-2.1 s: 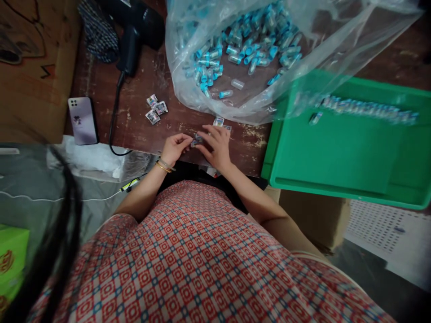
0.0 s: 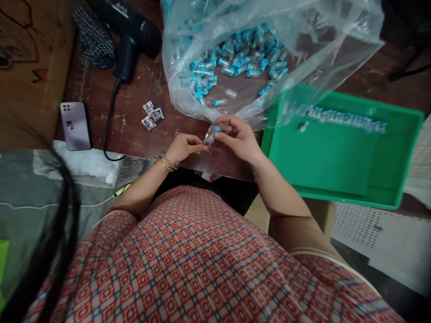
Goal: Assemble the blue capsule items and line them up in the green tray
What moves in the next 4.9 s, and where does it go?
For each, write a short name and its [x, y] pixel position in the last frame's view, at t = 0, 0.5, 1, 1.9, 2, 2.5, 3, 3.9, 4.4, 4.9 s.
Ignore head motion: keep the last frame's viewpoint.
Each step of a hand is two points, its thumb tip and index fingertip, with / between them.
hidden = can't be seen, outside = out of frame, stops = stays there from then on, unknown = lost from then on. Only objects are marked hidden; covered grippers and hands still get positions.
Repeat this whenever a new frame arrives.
clear vial with blue cap: [212, 134] [209, 148] [213, 150] [312, 123] stops
clear vial with blue cap: hidden hidden hidden hidden hidden hidden hidden [227, 133] [216, 135] [216, 136]
small printed label sleeve: hidden hidden hidden [195, 144] [193, 142] [191, 145] [192, 138] [207, 142] [208, 144] [209, 145]
left hand: [211, 148]/[203, 150] [211, 145]/[209, 152] [218, 145]/[215, 152] [191, 138]/[192, 140] [186, 135]/[188, 136] [193, 143]/[189, 150] [195, 138]/[193, 140] [207, 142]/[206, 142] [210, 144]/[203, 145] [213, 149]/[205, 149]
right hand: [212, 136]/[212, 126] [204, 154]/[207, 147] [206, 155]/[209, 152] [218, 134]/[214, 132] [201, 143]/[197, 142] [191, 146]/[189, 146] [251, 89]/[250, 90] [216, 136]/[216, 131] [216, 134]/[218, 131] [215, 135]/[219, 134]

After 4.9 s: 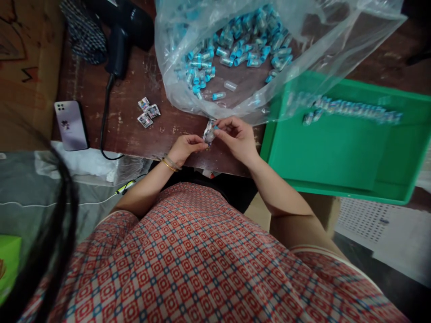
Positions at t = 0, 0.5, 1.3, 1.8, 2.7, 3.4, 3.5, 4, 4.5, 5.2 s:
clear vial with blue cap: [212, 134] [213, 135] [208, 146] [248, 139] [326, 125] stops
clear vial with blue cap: hidden hidden hidden hidden hidden hidden hidden [228, 95] [215, 127] [221, 127]
small printed label sleeve: hidden hidden hidden hidden [217, 133] [208, 126] [206, 124] [201, 125] [209, 129] [214, 135]
left hand: [211, 146]/[203, 146] [212, 147]/[204, 148] [212, 144]/[211, 148] [212, 137]/[211, 138] [217, 138]/[213, 138] [210, 133]/[206, 135] [205, 125]/[200, 130] [200, 123]/[199, 130] [210, 128]/[207, 131] [215, 139]/[208, 139]
right hand: [212, 132]/[217, 130] [214, 134]/[219, 133] [206, 151]/[208, 148] [327, 112]/[336, 109] [217, 132]/[216, 135] [212, 129]/[209, 129] [217, 105]/[216, 106] [226, 87]/[231, 85] [215, 125]/[214, 127] [216, 124]/[224, 120]

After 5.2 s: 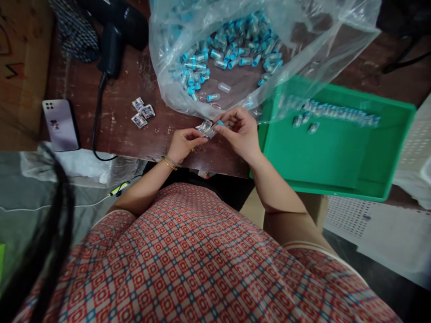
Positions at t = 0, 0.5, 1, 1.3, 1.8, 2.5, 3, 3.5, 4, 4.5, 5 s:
clear vial with blue cap: [215, 128] [219, 131] [224, 132] [219, 137] [211, 145] [218, 144] [222, 144] [269, 134] [321, 122] stops
small printed label sleeve: [209, 135] [210, 139] [211, 144] [212, 144] [210, 147] hidden hidden hidden hidden hidden hidden
left hand: [210, 139]/[203, 140] [212, 144]/[205, 143] [213, 150]/[206, 147] [213, 149]/[207, 147] [213, 143]/[215, 146] [225, 142]/[226, 142] [228, 144]/[226, 137] [207, 137]/[206, 131] [198, 129]/[198, 130] [193, 138]/[196, 134] [197, 140]/[198, 139]
right hand: [210, 125]/[218, 121] [218, 130]/[227, 127] [221, 132]/[231, 130] [216, 136]/[227, 134] [207, 150]/[211, 144] [206, 157]/[222, 131] [218, 150]/[224, 133] [325, 122]/[323, 121] [234, 131]/[232, 121] [205, 139]/[205, 129] [207, 141]/[204, 137]

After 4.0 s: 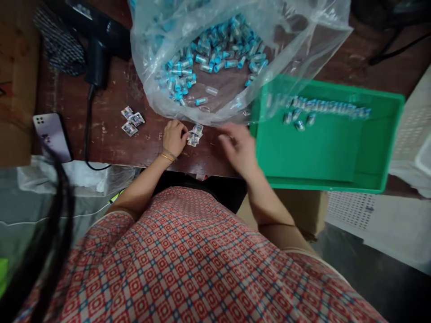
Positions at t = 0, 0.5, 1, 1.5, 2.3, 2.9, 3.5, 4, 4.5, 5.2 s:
clear vial with blue cap: hidden hidden hidden hidden [225, 66] [197, 108] [194, 142] [195, 150] [198, 150] [317, 119]
small printed label sleeve: hidden [188, 143] [192, 142] [190, 137] [182, 135] [182, 139] [194, 146] hidden hidden hidden
left hand: [190, 134]/[189, 134] [185, 143]/[188, 138] [189, 144]/[190, 144] [190, 139]/[188, 145] [185, 136]/[181, 140] [183, 142]/[179, 144] [195, 148]/[196, 145] [199, 151]/[201, 147] [200, 151]/[203, 148] [201, 146]/[200, 143]
right hand: [222, 134]/[220, 125] [197, 143]/[197, 133] [199, 144]/[196, 141] [194, 134]/[193, 127] [216, 72]/[212, 73] [201, 100]/[204, 98] [197, 140]/[197, 139] [193, 152]/[193, 150] [197, 152]/[197, 150] [312, 116]/[314, 114]

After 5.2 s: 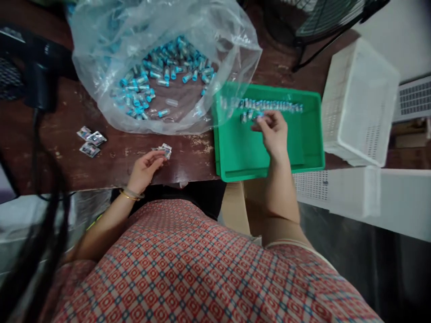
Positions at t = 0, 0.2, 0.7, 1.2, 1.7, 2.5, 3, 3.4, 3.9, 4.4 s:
clear vial with blue cap: [259, 118] [194, 150] [185, 155] [198, 149] [276, 109] [255, 118] stops
clear vial with blue cap: hidden hidden hidden hidden hidden hidden hidden [144, 146] [157, 154] [156, 166]
small printed label sleeve: hidden hidden hidden hidden hidden [154, 153] [154, 155] [159, 154] [166, 156] hidden
left hand: [167, 156]/[167, 152] [186, 159]/[190, 153] [183, 158]/[187, 161] [192, 157]/[190, 154] [144, 153]/[144, 153] [155, 153]/[152, 156] [157, 154]/[152, 157] [161, 155]/[157, 157] [168, 161]/[168, 157] [165, 162]/[171, 160]
right hand: [255, 115]/[258, 113] [195, 157]/[193, 142] [181, 161]/[185, 153] [197, 151]/[198, 139] [265, 106]/[271, 104] [154, 153]/[155, 156] [184, 77]/[179, 78] [158, 142]/[161, 132] [167, 151]/[170, 148] [166, 164]/[166, 162]

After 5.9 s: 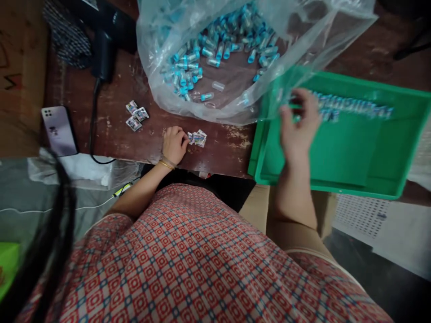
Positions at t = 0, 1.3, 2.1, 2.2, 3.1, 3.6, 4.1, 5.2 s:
clear vial with blue cap: hidden hidden [186, 133] [190, 137] [206, 150] [207, 152] [364, 131] [334, 116]
small printed label sleeve: [191, 137] [186, 133] [189, 139] [194, 142] [203, 151] hidden hidden hidden
left hand: [187, 140]/[187, 141] [189, 131]/[184, 138] [191, 143]/[187, 143] [195, 147]/[190, 147] [206, 150]/[206, 152] [210, 151]/[210, 153] [202, 141]/[198, 137] [185, 131]/[185, 134]
right hand: [254, 113]/[248, 112] [195, 109]/[195, 109] [194, 130]/[192, 129] [196, 135]/[194, 135] [201, 154]/[205, 149] [203, 155]/[203, 154] [331, 117]/[323, 128] [189, 131]/[189, 135]

